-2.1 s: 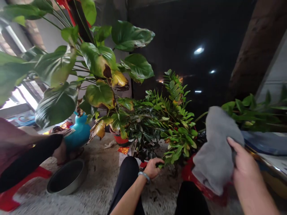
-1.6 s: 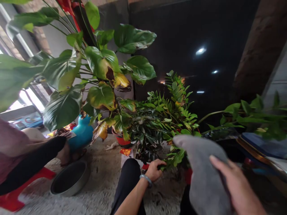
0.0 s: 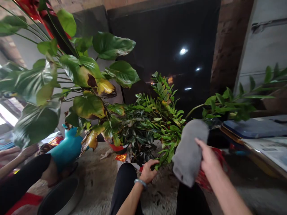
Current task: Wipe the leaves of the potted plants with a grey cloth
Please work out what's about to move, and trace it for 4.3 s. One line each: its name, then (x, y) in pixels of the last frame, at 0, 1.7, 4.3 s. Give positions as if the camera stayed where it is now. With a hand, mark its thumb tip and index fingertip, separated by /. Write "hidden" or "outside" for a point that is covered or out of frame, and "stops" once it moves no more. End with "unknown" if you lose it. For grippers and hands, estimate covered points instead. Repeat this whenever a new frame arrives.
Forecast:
grey cloth: hidden (186, 140) (172, 188)
left hand: (155, 170)/(160, 164) (155, 170)/(160, 161) (154, 163)/(156, 158)

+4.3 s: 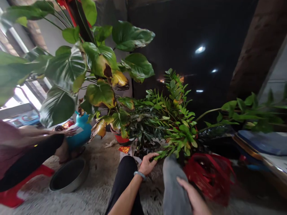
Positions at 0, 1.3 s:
grey cloth: (175, 188) (173, 171)
left hand: (157, 160)/(160, 156) (143, 145)/(142, 137)
right hand: (178, 172)/(180, 180) (173, 172)/(173, 172)

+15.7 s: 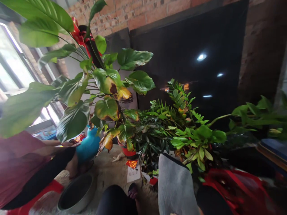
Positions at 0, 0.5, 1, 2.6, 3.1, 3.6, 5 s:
grey cloth: hidden hidden (176, 185) (163, 167) (179, 189) (177, 167) (171, 181)

